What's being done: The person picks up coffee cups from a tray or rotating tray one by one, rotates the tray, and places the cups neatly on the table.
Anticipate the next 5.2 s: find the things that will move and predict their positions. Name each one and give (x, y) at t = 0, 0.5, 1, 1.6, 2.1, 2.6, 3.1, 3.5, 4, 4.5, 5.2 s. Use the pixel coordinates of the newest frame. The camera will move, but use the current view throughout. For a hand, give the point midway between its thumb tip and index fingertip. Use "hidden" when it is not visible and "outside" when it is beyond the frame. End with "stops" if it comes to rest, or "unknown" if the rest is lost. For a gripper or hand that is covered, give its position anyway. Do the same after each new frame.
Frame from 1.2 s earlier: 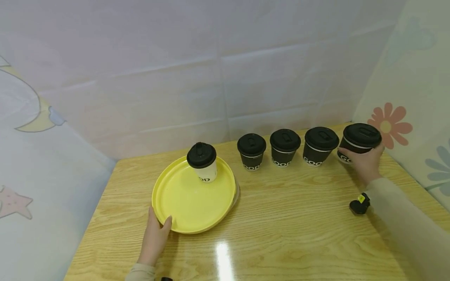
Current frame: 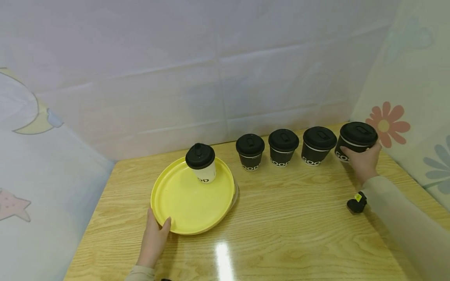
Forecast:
right hand: (366, 140) (367, 143) (368, 152) (362, 157) (352, 160) (336, 163) (330, 163) (326, 164) (323, 166) (314, 167) (303, 168)

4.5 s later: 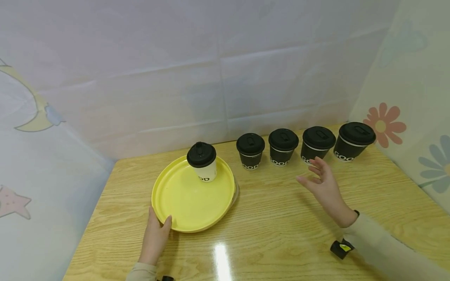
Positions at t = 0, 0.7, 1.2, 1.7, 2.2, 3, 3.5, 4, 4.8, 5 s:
right hand: (313, 166) (302, 167) (295, 168) (289, 169) (282, 170) (272, 170) (267, 171) (262, 172) unknown

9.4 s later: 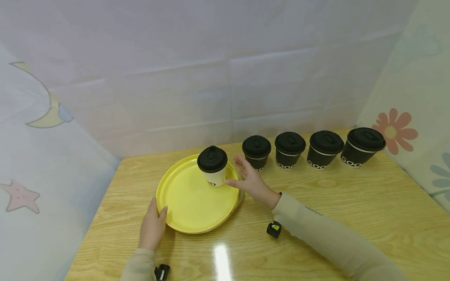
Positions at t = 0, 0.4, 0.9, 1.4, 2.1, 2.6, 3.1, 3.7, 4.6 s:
right hand: (236, 168) (237, 168) (235, 168) (234, 168) (233, 167) (232, 168) (231, 169) (225, 170) (222, 170)

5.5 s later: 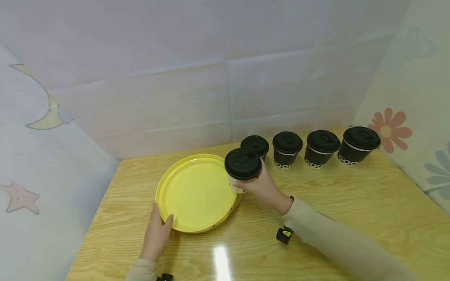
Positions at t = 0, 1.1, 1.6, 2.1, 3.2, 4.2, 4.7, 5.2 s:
white coffee cup with black lid: (242, 171) (259, 174) (261, 176) (264, 177) stops
right hand: (244, 169) (262, 173) (265, 175) (267, 176) (270, 177) (276, 175) (272, 177) (271, 178)

